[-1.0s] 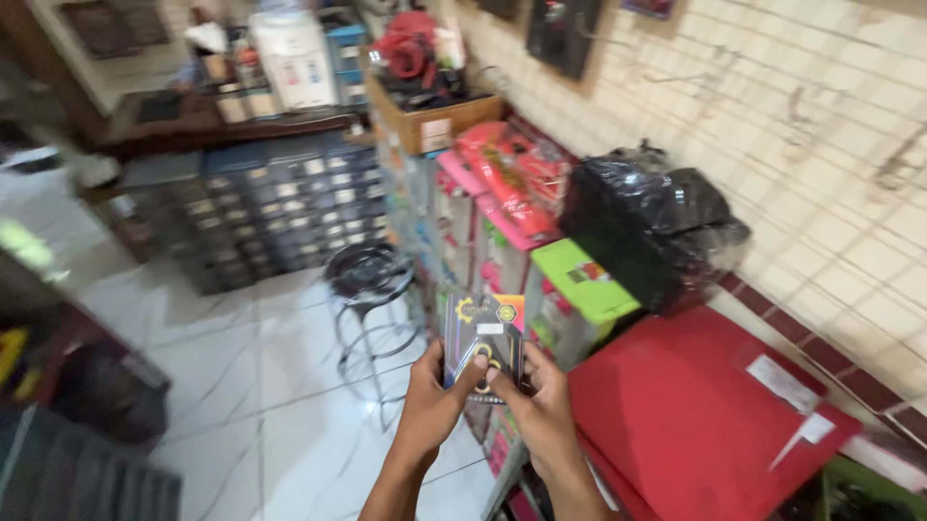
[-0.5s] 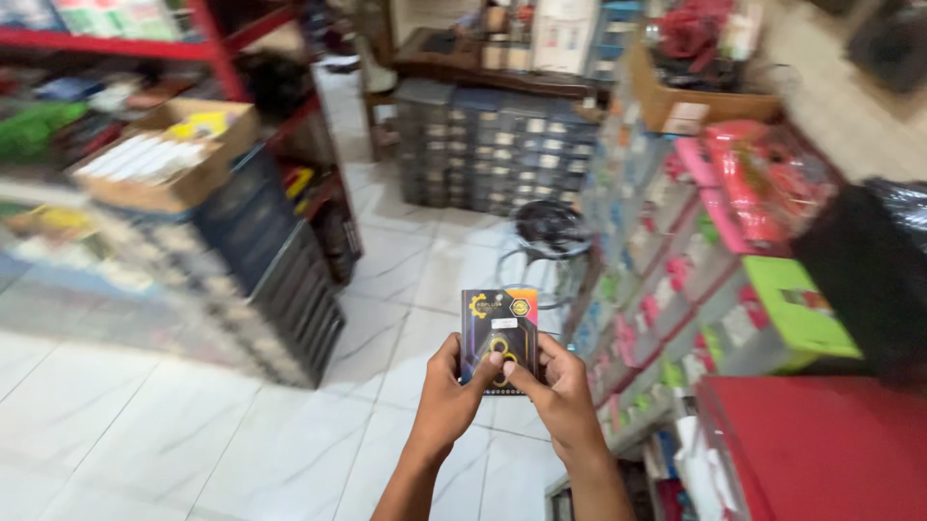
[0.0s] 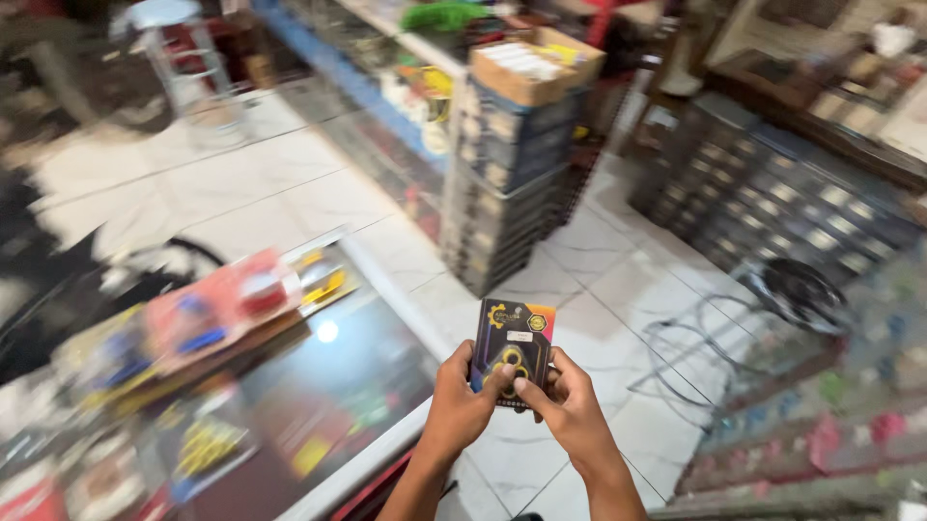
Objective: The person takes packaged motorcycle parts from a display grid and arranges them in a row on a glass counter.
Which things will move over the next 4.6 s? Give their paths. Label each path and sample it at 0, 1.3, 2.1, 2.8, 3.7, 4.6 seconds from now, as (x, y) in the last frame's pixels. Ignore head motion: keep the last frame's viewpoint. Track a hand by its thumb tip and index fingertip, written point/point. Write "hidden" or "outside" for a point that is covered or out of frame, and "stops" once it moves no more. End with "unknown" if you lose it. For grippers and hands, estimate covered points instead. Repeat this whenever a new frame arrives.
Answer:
blister pack of yellow roller weights: (514, 353) outside outside outside outside outside
left hand: (511, 364)/(505, 358) outside outside outside outside outside
right hand: (518, 380)/(521, 363) outside outside outside outside outside

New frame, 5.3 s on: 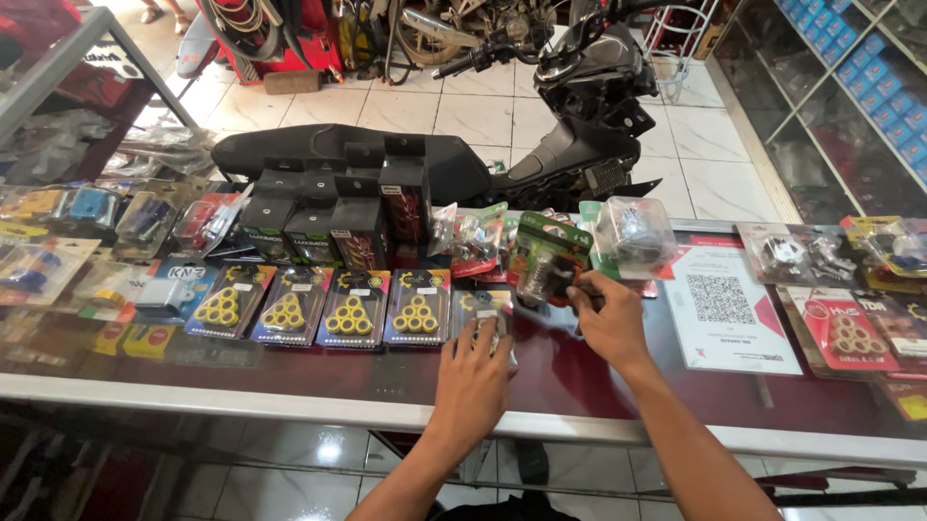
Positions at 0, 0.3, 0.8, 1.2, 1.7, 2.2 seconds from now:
green-carded blister pack with metal part: (549, 260) (540, 266) (552, 266) (571, 259) (566, 260) (540, 263)
left hand: (511, 373)/(507, 340) (499, 367)/(496, 328) (481, 278)/(474, 245) (499, 286)/(491, 233) (490, 268)/(489, 230) (480, 276)/(479, 213)

